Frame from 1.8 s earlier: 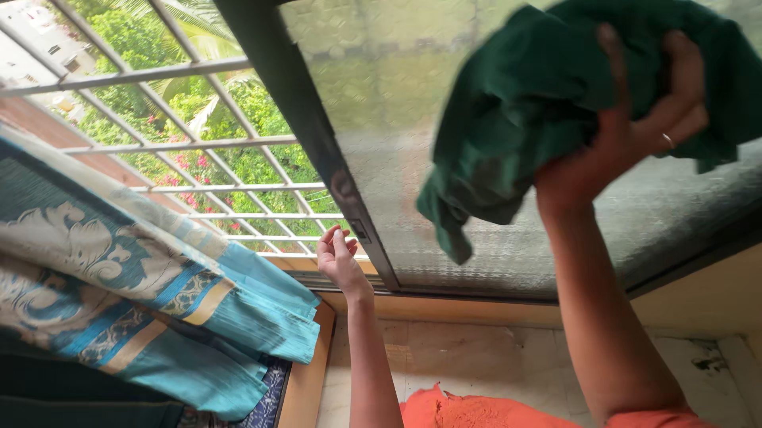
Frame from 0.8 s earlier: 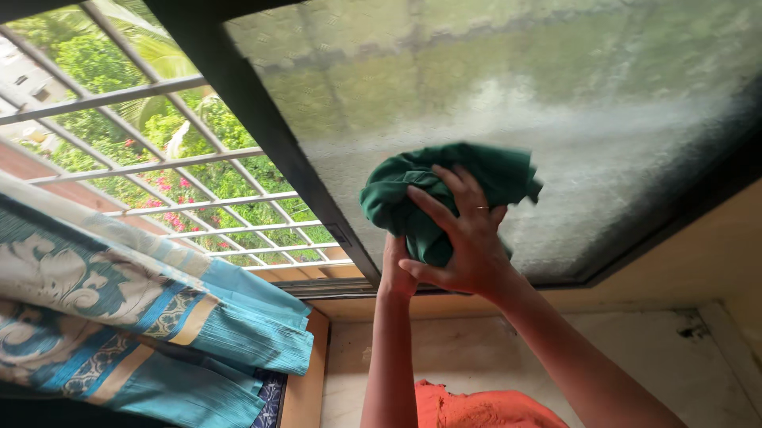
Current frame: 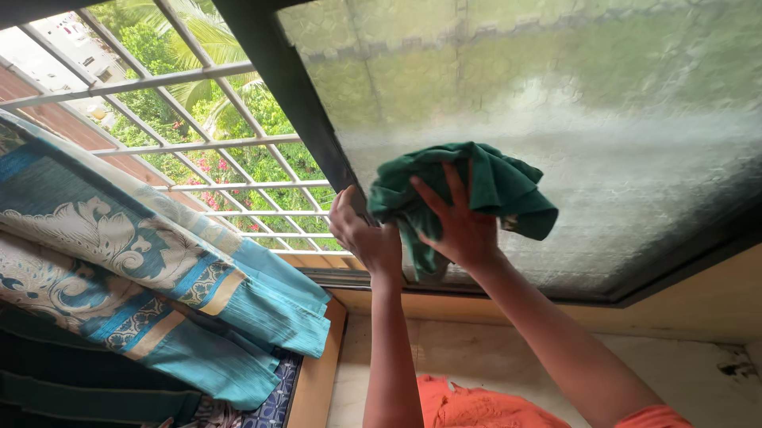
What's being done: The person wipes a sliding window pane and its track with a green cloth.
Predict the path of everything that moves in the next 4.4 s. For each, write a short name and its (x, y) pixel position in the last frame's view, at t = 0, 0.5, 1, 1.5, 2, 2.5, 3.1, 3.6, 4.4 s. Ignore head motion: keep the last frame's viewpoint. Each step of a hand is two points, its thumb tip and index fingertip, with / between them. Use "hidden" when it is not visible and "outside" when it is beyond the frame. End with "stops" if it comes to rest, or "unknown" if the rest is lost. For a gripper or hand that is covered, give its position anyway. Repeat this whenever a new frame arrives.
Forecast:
green cloth: (462, 193) (583, 74) (421, 181) (548, 81) (524, 189) (485, 146) (579, 110) (584, 205) (538, 208)
left hand: (386, 210)/(350, 188) (387, 213)/(365, 201) (392, 224)/(376, 212) (373, 213)/(373, 207) (367, 212)/(369, 205) (377, 207)/(377, 203) (373, 204)/(378, 199) (375, 202)/(380, 196) (365, 197)/(368, 191)
right hand: (417, 230)/(414, 182) (553, 99)/(658, 46) (422, 218)/(406, 183) (488, 132)/(576, 75) (488, 218)/(513, 190) (444, 171)/(470, 132) (501, 153)/(622, 98) (530, 221)/(581, 181) (496, 227)/(531, 208)

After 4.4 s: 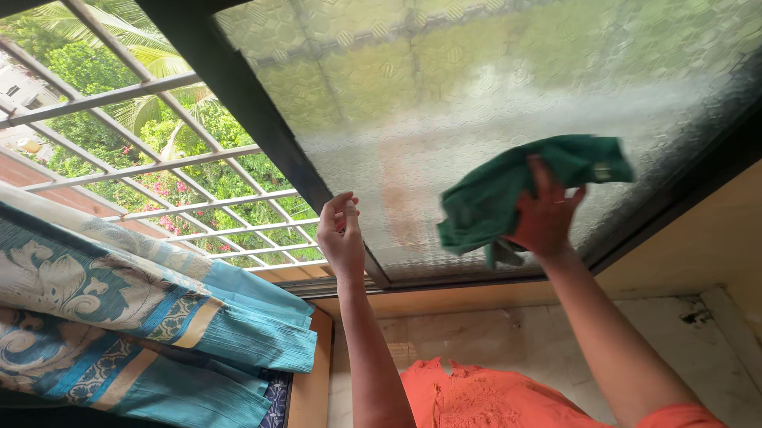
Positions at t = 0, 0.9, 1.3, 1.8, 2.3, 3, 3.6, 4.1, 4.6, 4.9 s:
green cloth: (524, 190) (529, 171) (454, 103) (397, 186) (380, 161) (430, 191) (411, 176) (374, 213) (381, 227) (343, 148)
left hand: (348, 203)/(351, 195) (349, 217)/(353, 209) (312, 238)/(309, 230) (430, 192)/(389, 183) (455, 178)/(411, 157) (466, 211)/(449, 183) (448, 168)/(413, 148) (380, 200)/(358, 191) (409, 214)/(380, 201) (399, 147)/(365, 132)
right hand: (484, 214)/(516, 191) (483, 192)/(564, 143) (408, 126)/(497, 68) (418, 230)/(413, 184) (620, 135)/(638, 101) (602, 157)/(635, 120) (619, 163)/(648, 128) (592, 181)/(606, 149) (567, 165)/(579, 135) (566, 170)/(574, 140)

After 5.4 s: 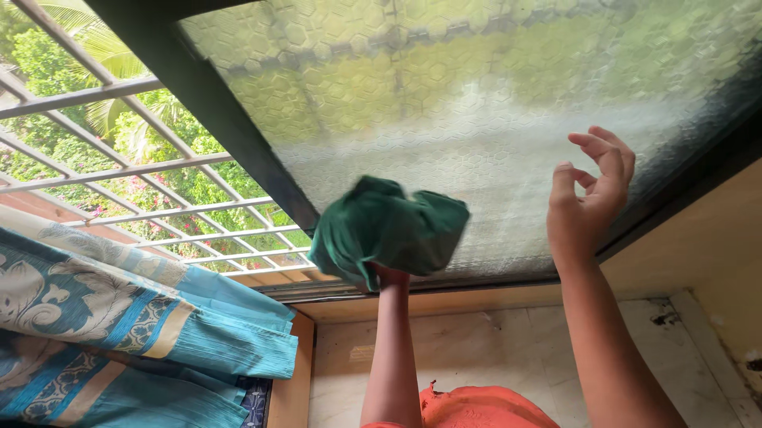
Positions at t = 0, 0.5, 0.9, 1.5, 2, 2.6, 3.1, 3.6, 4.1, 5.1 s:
green cloth: (385, 232) (403, 200) (342, 219) (377, 225) (398, 152) (313, 177) (367, 241) (394, 197) (322, 151) (401, 180)
left hand: (394, 216)/(367, 207) (431, 191)/(404, 179) (366, 195)/(346, 188) (412, 207)/(391, 196) (425, 151)/(401, 141) (365, 155)/(342, 150) (394, 210)/(377, 206) (410, 177)/(391, 174) (358, 151)/(345, 153) (417, 174)/(369, 159)
right hand: (563, 168)/(570, 142) (575, 166)/(576, 147) (580, 169)/(584, 145) (623, 166)/(631, 140) (650, 166)/(667, 140) (651, 165)/(669, 135) (631, 164)/(638, 137) (623, 167)/(636, 140) (620, 172)/(634, 141) (443, 231)/(442, 153)

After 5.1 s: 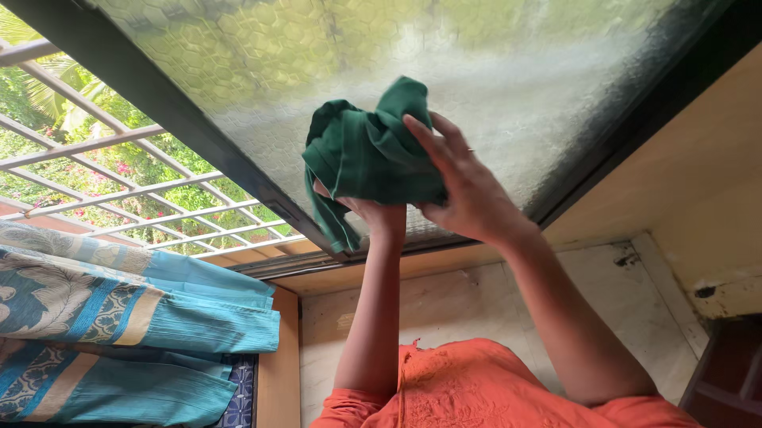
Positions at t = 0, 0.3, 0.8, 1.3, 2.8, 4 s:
green cloth: (375, 157) (389, 160) (510, 102) (544, 93) (512, 159) (566, 154)
left hand: (392, 149)/(340, 136) (394, 169)/(381, 146) (354, 175)/(306, 148) (373, 198)/(316, 153) (392, 202)/(323, 171) (390, 197)/(327, 169)
right hand: (421, 209)/(416, 126) (374, 177)/(381, 141) (486, 97)/(548, 47) (527, 104)/(619, 77) (487, 168)/(559, 148) (586, 140)/(633, 140)

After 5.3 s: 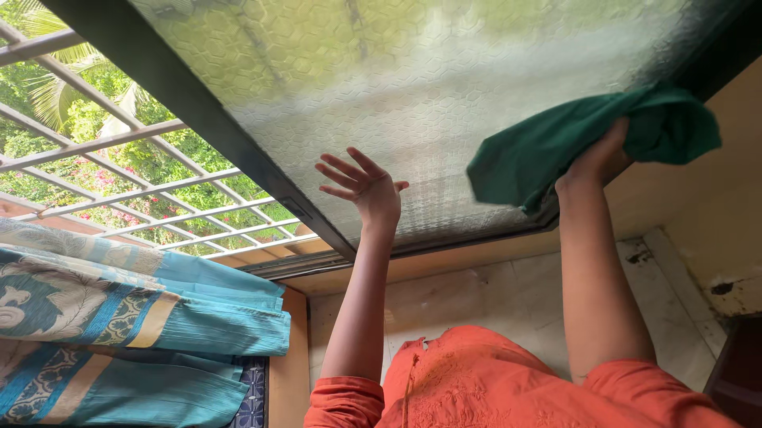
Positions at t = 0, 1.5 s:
green cloth: (583, 137) (601, 172)
right hand: (627, 106)/(622, 95) (659, 154)/(651, 149)

